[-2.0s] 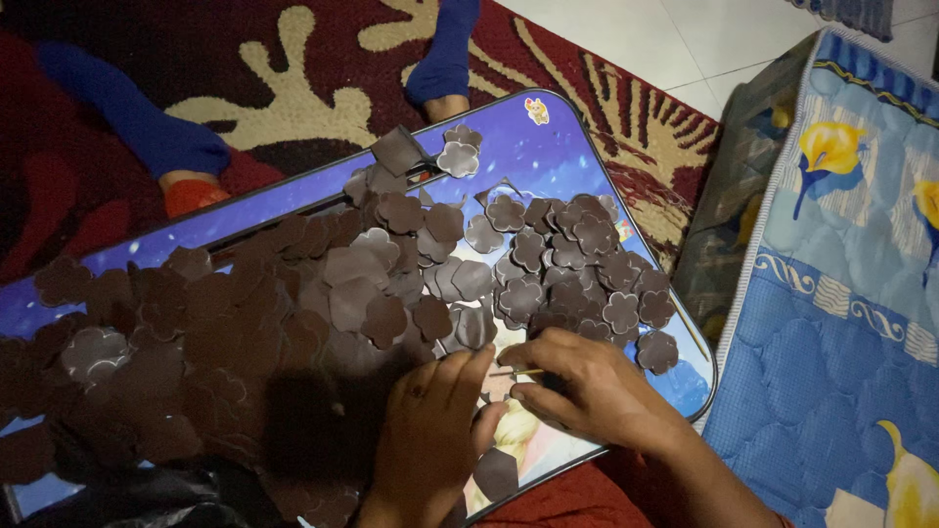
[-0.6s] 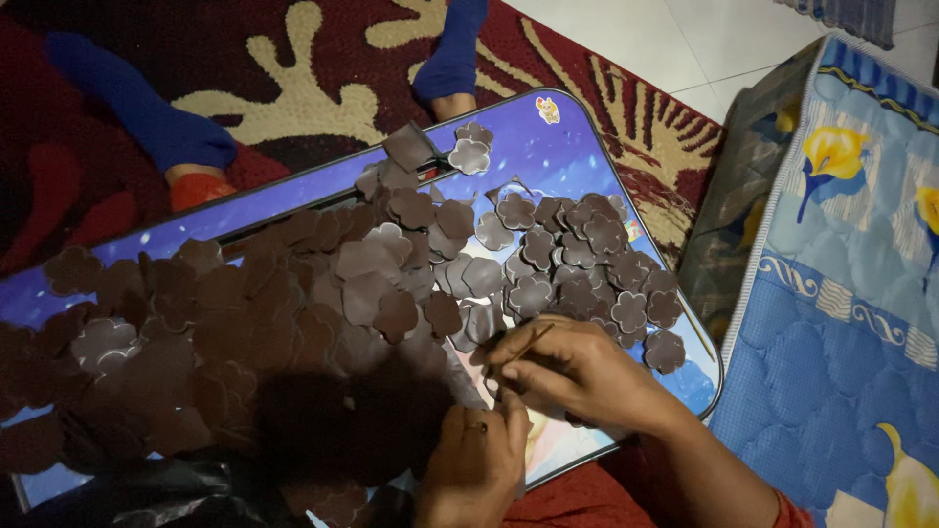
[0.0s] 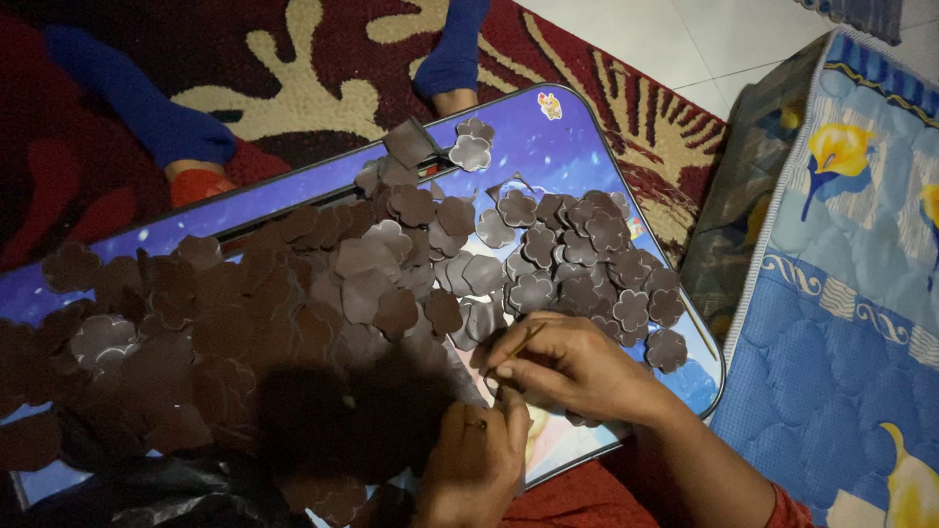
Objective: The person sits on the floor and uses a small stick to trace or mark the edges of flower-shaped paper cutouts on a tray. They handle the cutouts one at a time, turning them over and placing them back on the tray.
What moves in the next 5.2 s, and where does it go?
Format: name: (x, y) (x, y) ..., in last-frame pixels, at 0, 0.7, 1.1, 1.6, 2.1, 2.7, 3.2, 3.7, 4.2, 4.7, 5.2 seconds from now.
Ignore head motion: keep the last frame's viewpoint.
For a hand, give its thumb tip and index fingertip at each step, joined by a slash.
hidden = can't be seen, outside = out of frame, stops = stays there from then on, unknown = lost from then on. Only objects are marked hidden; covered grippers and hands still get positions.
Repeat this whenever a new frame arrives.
thin wooden stick: (525, 342) (528, 340) (528, 341) (530, 342) (532, 342) (537, 334) (534, 337) (545, 340) (549, 341) (568, 345) (577, 346)
dark brown flower cutout: hidden hidden hidden hidden hidden (490, 379) (489, 378) (493, 373) (498, 368) (504, 366) (506, 367)
left hand: (508, 432)/(504, 389) (505, 429)/(503, 387) (506, 432)/(505, 387) (506, 427)/(504, 385) (504, 426)/(504, 385) (501, 428)/(505, 376) (502, 425)/(504, 377) (504, 423)/(509, 373) (502, 446)/(506, 377) (498, 418)/(509, 370) (494, 421)/(511, 368)
right hand: (502, 370)/(498, 365) (513, 365)/(505, 360) (512, 365)/(503, 361) (511, 368)/(503, 363) (511, 365)/(503, 361) (519, 350)/(509, 349) (512, 354)/(504, 355) (532, 357)/(525, 354) (535, 357)/(526, 355) (547, 363)/(541, 360) (551, 364)/(547, 361)

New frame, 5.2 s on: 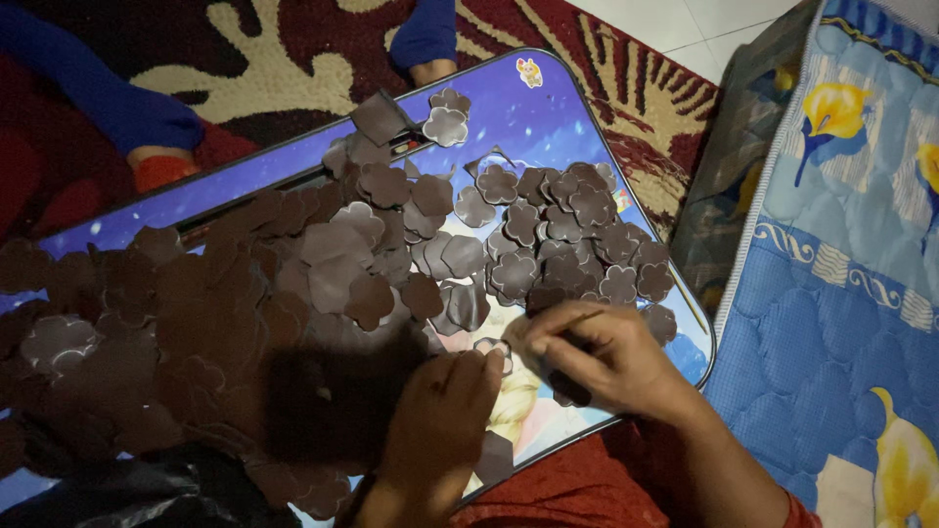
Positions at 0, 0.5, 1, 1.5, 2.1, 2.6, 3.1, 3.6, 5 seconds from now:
thin wooden stick: (566, 324) (561, 346) (559, 354) (552, 360) (564, 348) (549, 362) (554, 357) (570, 344) hidden
right hand: (541, 343)/(536, 341) (542, 373)/(533, 364) (537, 376)/(526, 369) (532, 379)/(522, 373) (539, 370)/(532, 368) (527, 385)/(519, 380) (531, 375)/(521, 371) (541, 360)/(537, 357) (507, 417)/(511, 398)

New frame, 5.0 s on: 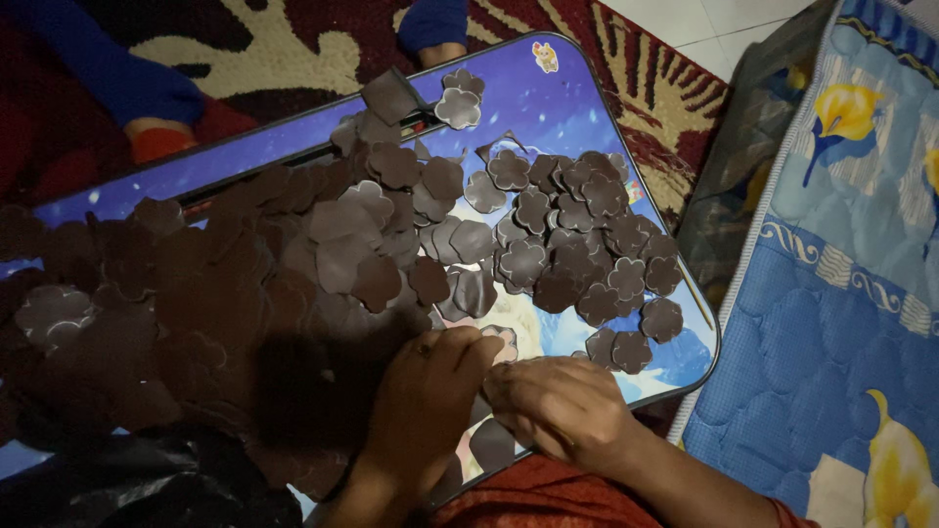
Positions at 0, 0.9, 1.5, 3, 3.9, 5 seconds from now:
thin wooden stick: hidden hidden hidden (581, 345) (554, 361) (504, 340)
small pale flower template: (500, 343) (501, 339) (500, 338) (492, 346) (493, 346) (471, 338)
left hand: (485, 376)/(496, 336) (485, 376)/(497, 336) (481, 381)/(496, 340) (505, 387)/(497, 355) (492, 405)/(485, 409) (475, 339)/(462, 326)
right hand: (508, 406)/(513, 388) (519, 377)/(515, 364) (512, 384)/(508, 372) (543, 344)/(544, 335) (516, 359)/(515, 351) (504, 362)/(508, 325)

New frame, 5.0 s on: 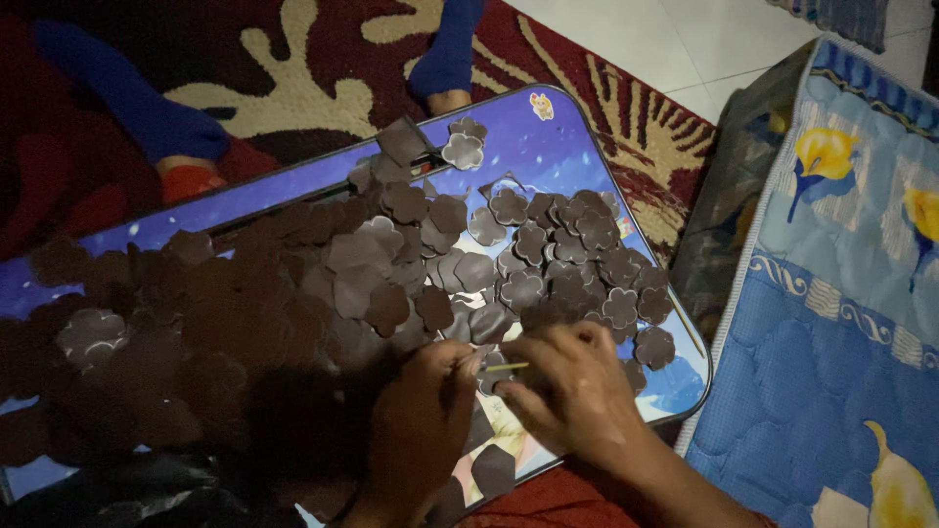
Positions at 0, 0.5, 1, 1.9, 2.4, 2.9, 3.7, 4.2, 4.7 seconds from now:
thin wooden stick: (505, 367) (498, 353) (491, 340) (571, 248) (482, 335) (483, 293) (540, 359) stops
small pale flower template: (472, 364) (448, 351) (460, 356) (463, 362) (434, 350) (439, 348) (511, 362) stops
dark brown flower cutout: (497, 373) (546, 316) (559, 280) (584, 215) (553, 249) stops
dark brown flower cutout: (489, 323) (489, 323) (489, 323) (489, 323) (454, 318) (421, 313) (508, 355) (500, 370) (494, 364)
left hand: (476, 365)/(464, 352) (451, 363)/(437, 346) (456, 376)/(438, 365) (453, 370)/(441, 356) (422, 358)/(406, 340) (432, 359)/(417, 335) (504, 383)/(498, 349) (513, 414)/(488, 353) (537, 492)/(527, 396)
right hand: (504, 388)/(508, 352) (569, 330)/(588, 290) (496, 336)/(498, 321) (561, 262)/(573, 227) (483, 352)/(489, 326) (475, 309)/(470, 290) (542, 367)/(530, 353) (526, 377)/(522, 349) (527, 369)/(524, 346)

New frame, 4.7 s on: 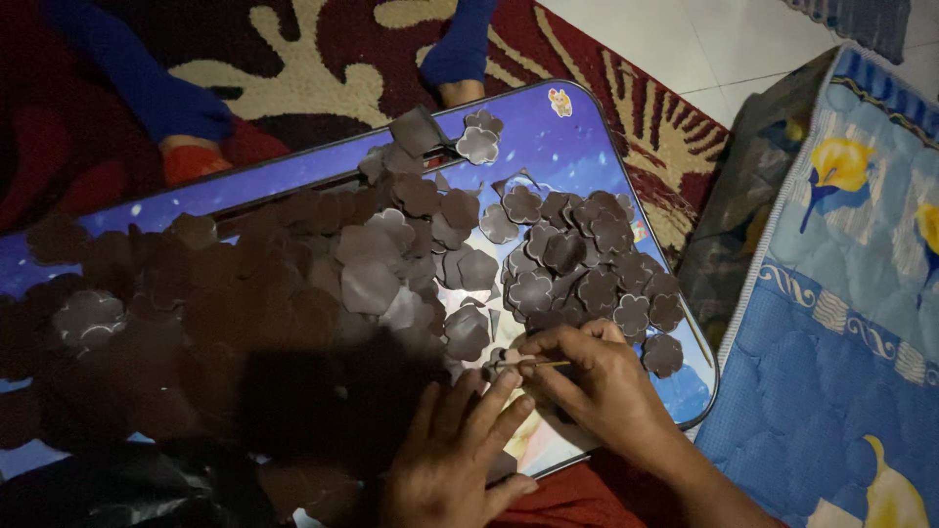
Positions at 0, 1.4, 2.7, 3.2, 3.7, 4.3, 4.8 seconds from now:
thin wooden stick: (547, 364) (545, 361) hidden (538, 384) (555, 367) (542, 357) (543, 344)
left hand: (535, 493)/(529, 397) (456, 509)/(451, 484) (374, 448)/(371, 415) (505, 399)/(483, 354) (502, 397)/(480, 365) (521, 392)/(491, 351) (516, 390)/(489, 351)
right hand: (530, 370)/(528, 346) (530, 368)/(527, 346) (483, 445)/(470, 399) (533, 395)/(520, 347) (551, 376)/(543, 363) (536, 368)/(538, 356) (541, 354)/(533, 328)

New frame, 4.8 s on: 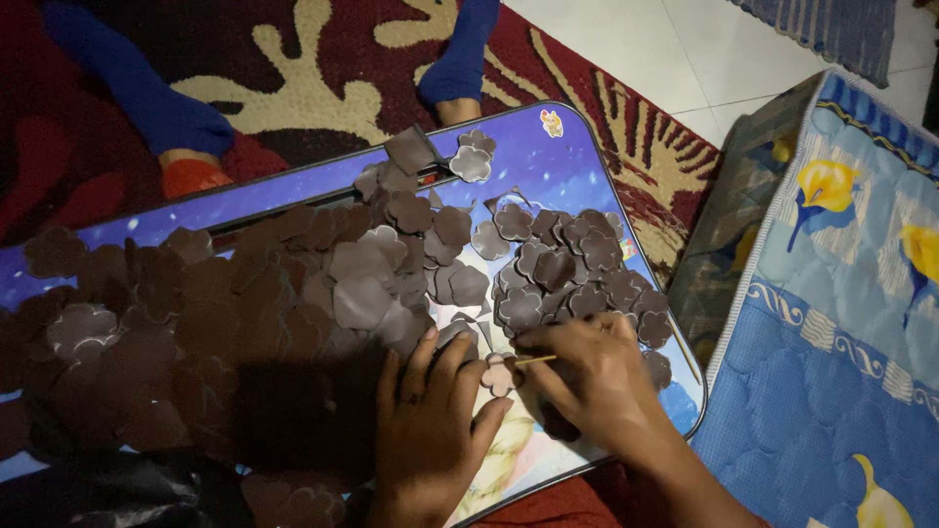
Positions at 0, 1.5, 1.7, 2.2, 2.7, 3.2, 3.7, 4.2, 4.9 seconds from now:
thin wooden stick: (534, 359) (536, 370) (536, 370) (536, 371) (533, 376) (605, 349) (552, 367) (538, 380) (534, 383)
left hand: (507, 405)/(480, 365) (506, 415)/(479, 372) (508, 415)/(480, 372) (490, 394)/(478, 378) (498, 403)/(502, 374) (497, 429)/(500, 380) (499, 431)/(498, 398) (496, 429)/(495, 412) (506, 438)/(495, 423)
right hand: (531, 369)/(524, 343) (526, 396)/(517, 360) (524, 399)/(517, 362) (526, 399)/(517, 360) (527, 398)/(516, 360) (619, 323)/(580, 340) (521, 377)/(516, 382) (507, 394)/(510, 389) (501, 394)/(507, 383)

